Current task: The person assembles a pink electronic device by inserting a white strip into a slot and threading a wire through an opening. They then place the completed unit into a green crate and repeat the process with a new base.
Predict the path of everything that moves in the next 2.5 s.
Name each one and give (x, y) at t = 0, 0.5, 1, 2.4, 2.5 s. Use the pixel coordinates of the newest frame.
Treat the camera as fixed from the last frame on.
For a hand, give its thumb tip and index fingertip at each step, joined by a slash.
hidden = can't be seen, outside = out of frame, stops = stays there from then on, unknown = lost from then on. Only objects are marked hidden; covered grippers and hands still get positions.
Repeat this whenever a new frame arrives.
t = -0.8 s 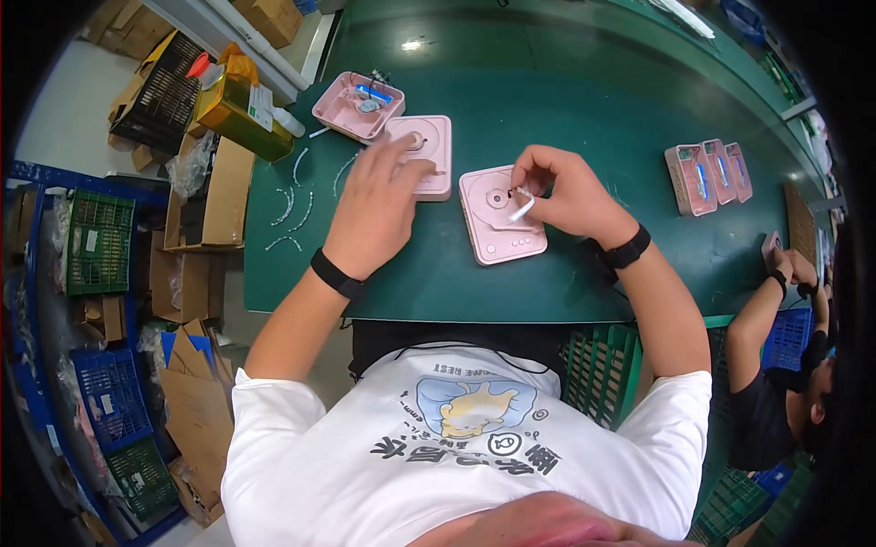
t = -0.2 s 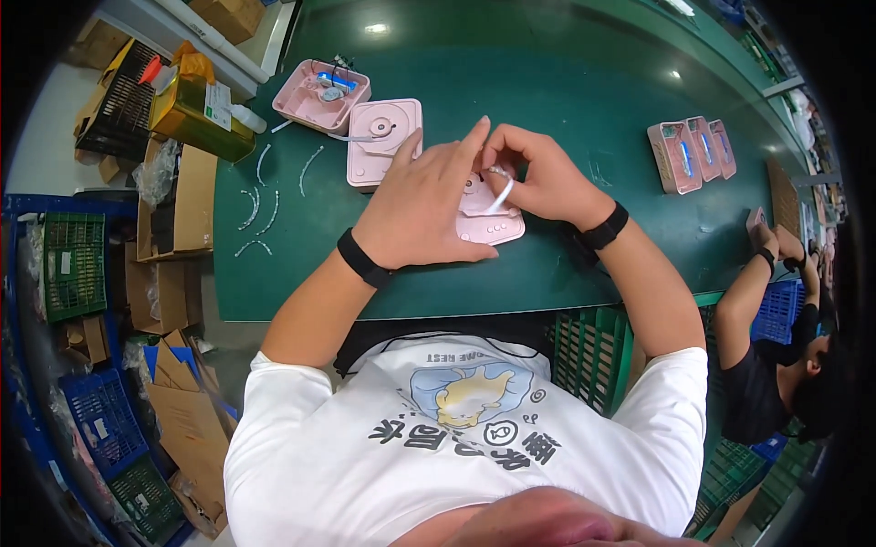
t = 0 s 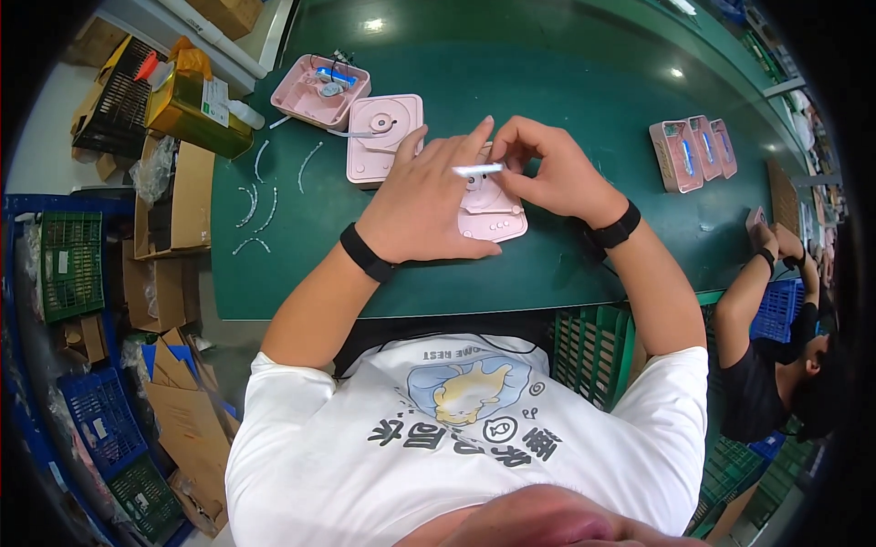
white curved strip with wire: (478, 170) (456, 165) (490, 204) (500, 172) (502, 164)
right hand: (500, 175)/(500, 158) (494, 181)/(494, 159) (504, 186)/(497, 180) stops

